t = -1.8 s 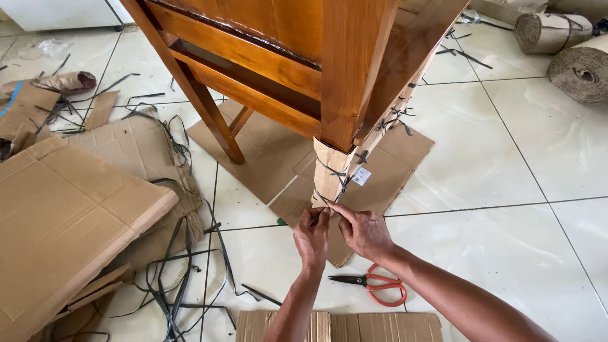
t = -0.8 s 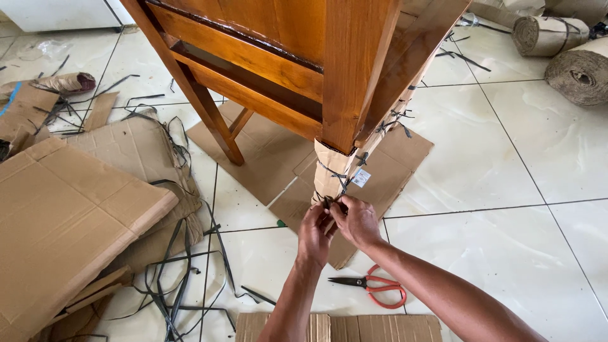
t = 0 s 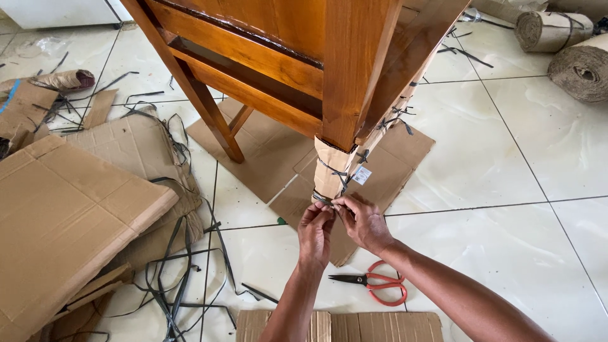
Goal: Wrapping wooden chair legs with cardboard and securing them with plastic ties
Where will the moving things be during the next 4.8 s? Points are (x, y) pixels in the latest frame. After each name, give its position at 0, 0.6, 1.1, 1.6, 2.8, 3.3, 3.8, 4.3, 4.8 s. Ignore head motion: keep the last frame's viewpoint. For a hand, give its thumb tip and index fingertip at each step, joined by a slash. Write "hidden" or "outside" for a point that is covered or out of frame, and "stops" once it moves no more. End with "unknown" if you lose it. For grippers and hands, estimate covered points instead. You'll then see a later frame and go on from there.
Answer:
left hand: (332, 210)/(324, 204) (332, 214)/(319, 202) (326, 203)/(327, 206) (326, 206)/(324, 204) (319, 194)/(322, 202) (320, 201)/(326, 204) (318, 200)/(328, 206) stops
right hand: (337, 207)/(334, 206) (342, 209)/(331, 206) (335, 208)/(335, 209) (338, 207)/(334, 208) (345, 201)/(343, 203) stops

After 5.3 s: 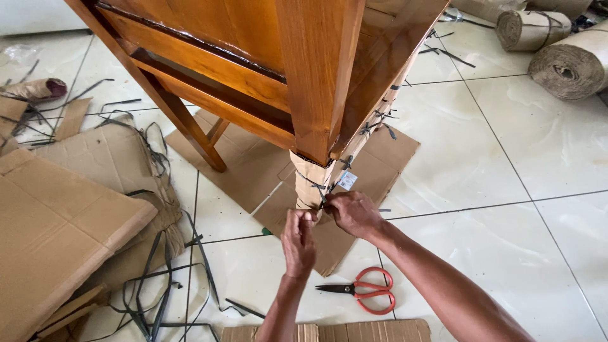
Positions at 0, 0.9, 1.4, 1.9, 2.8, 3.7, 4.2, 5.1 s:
left hand: (307, 214)/(314, 220) (310, 220)/(316, 225) (311, 210)/(315, 211) (314, 215)/(316, 215) (312, 220)/(318, 217) (315, 215)/(317, 212) (314, 214)/(318, 214) (326, 234)/(323, 215)
right hand: (330, 205)/(332, 212) (326, 217)/(318, 214) (323, 215)/(318, 214) (323, 217)/(320, 216) (322, 218)/(318, 213) (322, 220)/(318, 214) (320, 220)/(316, 217) (325, 213)/(321, 216)

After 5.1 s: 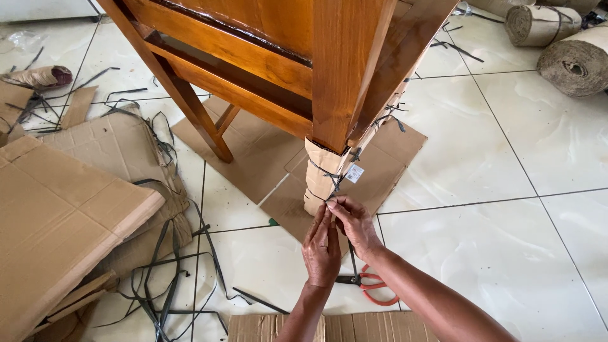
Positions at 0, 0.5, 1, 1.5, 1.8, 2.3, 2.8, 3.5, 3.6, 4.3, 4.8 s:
left hand: (333, 226)/(330, 207) (324, 209)/(323, 204) (323, 207)/(324, 205) (321, 210)/(322, 209) (318, 209)/(320, 207) (317, 206)/(319, 204) (320, 205)/(322, 207) (317, 204)/(320, 203) (317, 204)/(319, 204) (326, 208)/(329, 208) (328, 208)/(329, 205)
right hand: (332, 205)/(328, 208) (332, 206)/(328, 206) (330, 205)/(328, 208) (327, 210)/(326, 211) (327, 211)/(325, 209) (333, 215)/(333, 216) (333, 219)/(333, 220) (332, 226)/(330, 227) (331, 229)/(330, 229) (338, 229)/(336, 223) (331, 232)/(332, 232)

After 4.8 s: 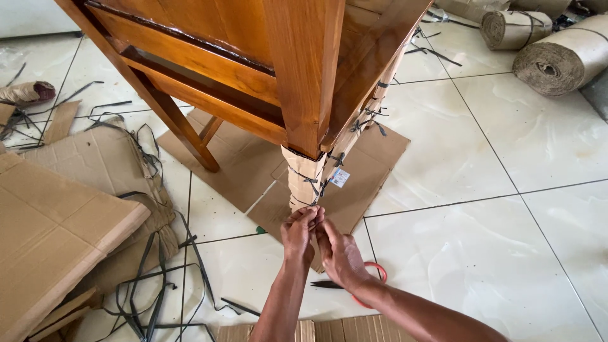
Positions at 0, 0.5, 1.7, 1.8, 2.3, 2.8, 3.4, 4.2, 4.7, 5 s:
red-handled scissors: (342, 286) (342, 286) (362, 266) (357, 256) (337, 238) (340, 237) (338, 284) stops
black plastic tie: (314, 211) (312, 219) (300, 219) (301, 219) (300, 219) (299, 219) (315, 279) (339, 200) (315, 214) (318, 217)
left hand: (314, 212)/(316, 209) (312, 214)/(315, 217) (303, 220)/(306, 221) (303, 219)/(306, 222) (305, 223)/(307, 221) (305, 224)/(307, 222) (300, 233)/(301, 235) (303, 225)/(288, 199) (307, 221)/(298, 196) (289, 201)/(293, 196)
right hand: (317, 235)/(318, 236) (330, 239)/(321, 246) (365, 261)/(351, 265) (361, 256)/(346, 256) (329, 246)/(324, 231) (329, 242)/(324, 233) (351, 290)/(335, 272) (345, 219)/(339, 211) (298, 217)/(314, 203) (311, 223)/(296, 211)

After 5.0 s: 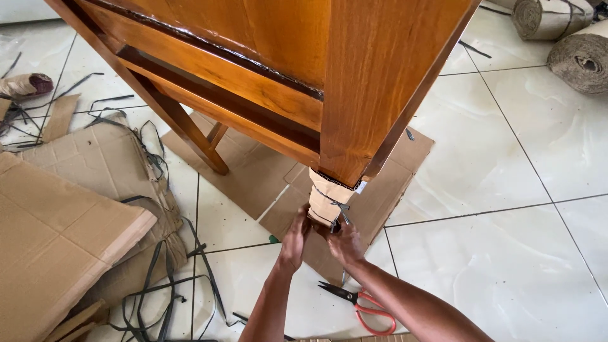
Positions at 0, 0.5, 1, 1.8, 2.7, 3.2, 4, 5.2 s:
black plastic tie: (333, 226) (332, 227) (319, 228) (331, 233) (324, 232) stops
left hand: (304, 211)/(308, 204) (312, 201)/(314, 203) (302, 225)/(305, 223) (327, 240)/(333, 242) (331, 243)/(327, 239) (324, 237)/(326, 237) (325, 239)/(327, 241) (320, 233)/(323, 232)
right hand: (324, 230)/(309, 217) (314, 230)/(326, 216) (321, 228)/(331, 220) (341, 251)/(340, 252) (326, 235)/(330, 236) (331, 240)/(327, 236) (335, 242)/(329, 235) (331, 236)/(333, 232)

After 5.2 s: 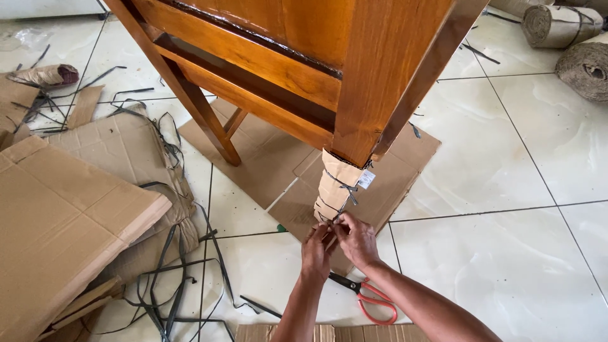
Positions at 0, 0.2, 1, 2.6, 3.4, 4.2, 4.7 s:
left hand: (325, 224)/(328, 223) (326, 227)/(329, 226) (327, 230)/(326, 230) (323, 234)/(327, 231) (332, 230)/(339, 228) (331, 238)/(330, 230) (328, 236)/(328, 231)
right hand: (336, 226)/(337, 223) (336, 229)/(332, 224) (347, 228)/(341, 225) (338, 226)/(335, 230) (337, 234)/(333, 235) (335, 228)/(338, 230) (337, 227)/(334, 225)

